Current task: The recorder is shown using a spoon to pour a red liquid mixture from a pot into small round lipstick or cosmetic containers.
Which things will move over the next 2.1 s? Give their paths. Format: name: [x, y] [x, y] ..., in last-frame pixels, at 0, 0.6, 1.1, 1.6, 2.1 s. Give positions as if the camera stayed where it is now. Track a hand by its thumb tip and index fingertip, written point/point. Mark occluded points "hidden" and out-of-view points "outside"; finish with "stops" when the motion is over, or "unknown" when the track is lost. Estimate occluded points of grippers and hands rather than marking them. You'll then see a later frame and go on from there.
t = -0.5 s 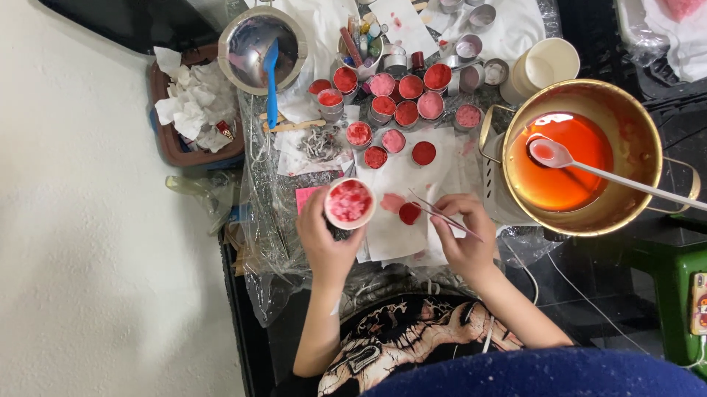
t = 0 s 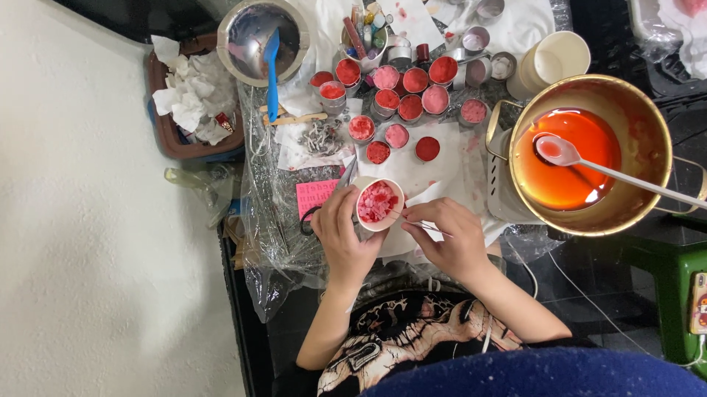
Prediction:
paper cup of red and pink wax chunks: [379, 204] [381, 207] [376, 203] [351, 194] [349, 192]
pink tweezers: [426, 227] [408, 232] [426, 209] [440, 200] [436, 191]
left hand: [388, 219]/[354, 191] [392, 220]/[361, 196] [389, 218]/[354, 191] [376, 210]/[332, 177] [440, 247]/[435, 228]
right hand: [403, 225]/[413, 217] [390, 222]/[398, 217] [412, 207]/[425, 203] [426, 201]/[442, 194] [424, 197]/[434, 183]

